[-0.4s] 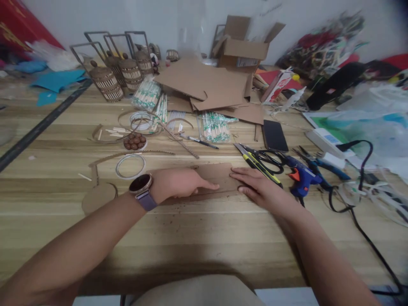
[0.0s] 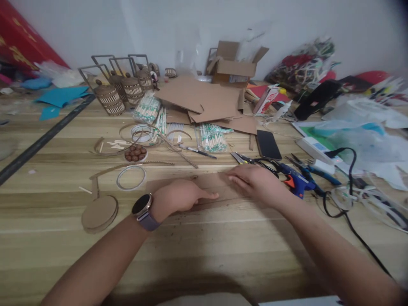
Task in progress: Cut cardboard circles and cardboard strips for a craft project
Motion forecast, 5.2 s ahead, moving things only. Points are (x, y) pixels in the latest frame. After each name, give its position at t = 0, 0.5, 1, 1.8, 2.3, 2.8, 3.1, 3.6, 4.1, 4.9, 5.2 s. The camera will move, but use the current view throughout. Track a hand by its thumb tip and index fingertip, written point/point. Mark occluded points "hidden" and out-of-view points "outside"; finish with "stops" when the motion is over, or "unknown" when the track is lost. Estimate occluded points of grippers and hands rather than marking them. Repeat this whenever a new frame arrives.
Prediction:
black and clear pen: (202, 153) (192, 149) (253, 179) (241, 211) (240, 210) (240, 210) (239, 210) (240, 210) (262, 202) (231, 209) (252, 201)
long narrow cardboard strip: (209, 191) (206, 189) (205, 192) (204, 197) stops
right hand: (228, 176)/(222, 177) (197, 154)/(196, 156) (243, 169)/(248, 174) (220, 201)/(217, 193) (218, 201)/(216, 194) (218, 201)/(217, 195) (219, 200)/(217, 195) (219, 200)/(216, 196) (225, 196)/(218, 190) (204, 206)/(198, 208) (223, 201)/(219, 201)

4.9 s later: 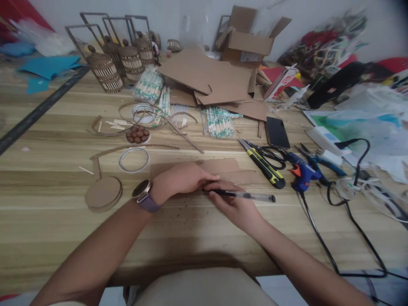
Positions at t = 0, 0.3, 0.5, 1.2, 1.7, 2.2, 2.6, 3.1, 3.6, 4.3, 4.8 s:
black and clear pen: (239, 195) (261, 188) (286, 185) (234, 190) (261, 186) (282, 187) (233, 190) (300, 184) (257, 204) (208, 203) (178, 206)
left hand: (206, 180)/(219, 179) (203, 180)/(217, 178) (203, 181)/(217, 179) (209, 181)/(217, 187) (202, 181)/(218, 178) (203, 181)/(218, 178) (211, 182)/(217, 189) (203, 181)/(217, 179) (192, 184)/(206, 183) (174, 185)/(193, 186) (177, 184)/(193, 185)
right hand: (211, 191)/(205, 192) (230, 187)/(225, 187) (250, 184)/(245, 186) (211, 191)/(207, 192) (231, 187)/(229, 188) (246, 185)/(243, 187) (210, 190)/(206, 193) (264, 184)/(263, 186) (234, 188)/(226, 180) (182, 202)/(177, 203) (159, 204)/(147, 205)

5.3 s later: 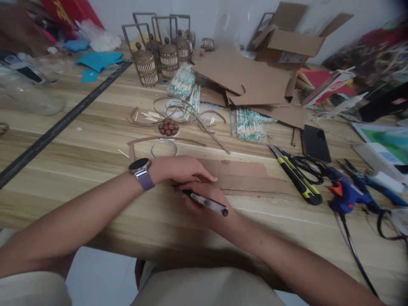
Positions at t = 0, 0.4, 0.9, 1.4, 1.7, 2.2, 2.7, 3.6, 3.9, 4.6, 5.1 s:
black and clear pen: (204, 201) (210, 202) (205, 204) (248, 200) (294, 200) (227, 200) (289, 199) (279, 198) (344, 201) (262, 158) (268, 158)
long narrow cardboard strip: (228, 183) (228, 183) (228, 183) (228, 183) (228, 183) (228, 183) (228, 183) (228, 183) (228, 183) (229, 181) (229, 170)
left hand: (201, 179)/(217, 183) (200, 180)/(218, 183) (199, 179)/(217, 183) (197, 179)/(216, 182) (198, 180)/(217, 183) (199, 180)/(221, 183) (197, 179)/(219, 182) (197, 179)/(220, 183) (197, 180)/(220, 184) (207, 186)/(217, 183) (209, 170)/(216, 167)
right hand: (186, 196)/(176, 193) (192, 195)/(182, 192) (187, 197)/(177, 193) (221, 196)/(213, 193) (253, 196)/(246, 194) (204, 196)/(195, 193) (249, 195)/(241, 194) (235, 193)/(228, 193) (289, 193)/(283, 200) (258, 155)/(262, 158) (289, 177)/(291, 171)

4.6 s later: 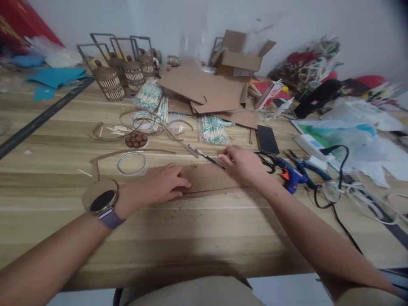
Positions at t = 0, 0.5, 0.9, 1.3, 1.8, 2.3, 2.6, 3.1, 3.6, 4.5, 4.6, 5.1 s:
yellow and black utility knife: (263, 162) (255, 166) (263, 173) (273, 179) (255, 192) (247, 210) (239, 215) (209, 193) (199, 193) (244, 182) (245, 183) (251, 181)
long narrow cardboard strip: (200, 184) (200, 173) (200, 176) (200, 173) (191, 157) stops
left hand: (178, 192)/(188, 187) (180, 176)/(187, 172) (179, 177)/(189, 173) (178, 167)/(189, 165) (195, 197)/(195, 178) (191, 204)/(191, 176) (188, 205)/(189, 177) (189, 206)/(194, 176) (189, 205)/(196, 179) stops
right hand: (221, 156)/(226, 158) (250, 171)/(251, 166) (257, 177)/(261, 171) (255, 181)/(261, 177) (244, 177)/(244, 180) (239, 201)/(228, 179) (233, 214)/(218, 184) (211, 197)/(208, 195) (207, 196)/(200, 192) (211, 192)/(196, 193) (213, 192)/(197, 193) (217, 193)/(203, 194)

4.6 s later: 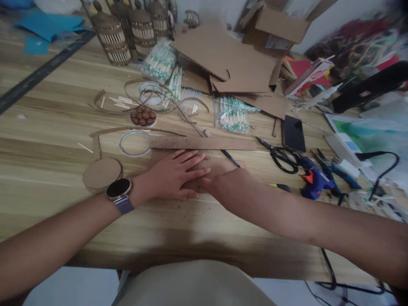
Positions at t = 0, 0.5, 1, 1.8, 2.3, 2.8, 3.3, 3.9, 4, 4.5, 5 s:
yellow and black utility knife: (275, 186) (284, 186) (286, 186) (281, 189) (277, 190) (284, 190) (281, 190) (287, 192) stops
right hand: (227, 187)/(207, 185) (231, 189)/(213, 186) (233, 188)/(213, 184) (229, 188)/(214, 187) (229, 188)/(213, 185) (228, 188)/(214, 187) (228, 188)/(214, 187) (228, 189)/(215, 187) stops

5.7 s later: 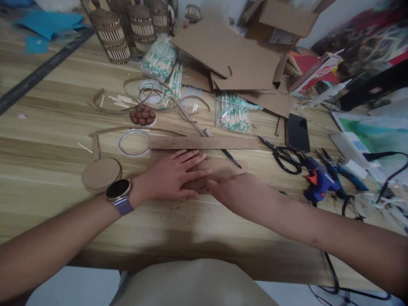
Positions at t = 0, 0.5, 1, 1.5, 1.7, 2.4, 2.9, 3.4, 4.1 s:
yellow and black utility knife: (282, 193) (285, 195) (284, 193) (290, 194) (286, 194) (288, 194) (296, 195) (297, 195) (300, 194)
right hand: (227, 189)/(218, 190) (230, 189)/(215, 186) (230, 189)/(214, 186) (231, 189)/(215, 186) (232, 189)/(216, 186) (233, 188)/(217, 186) (234, 190)/(217, 186) (239, 190)/(223, 190) (238, 189)/(225, 191)

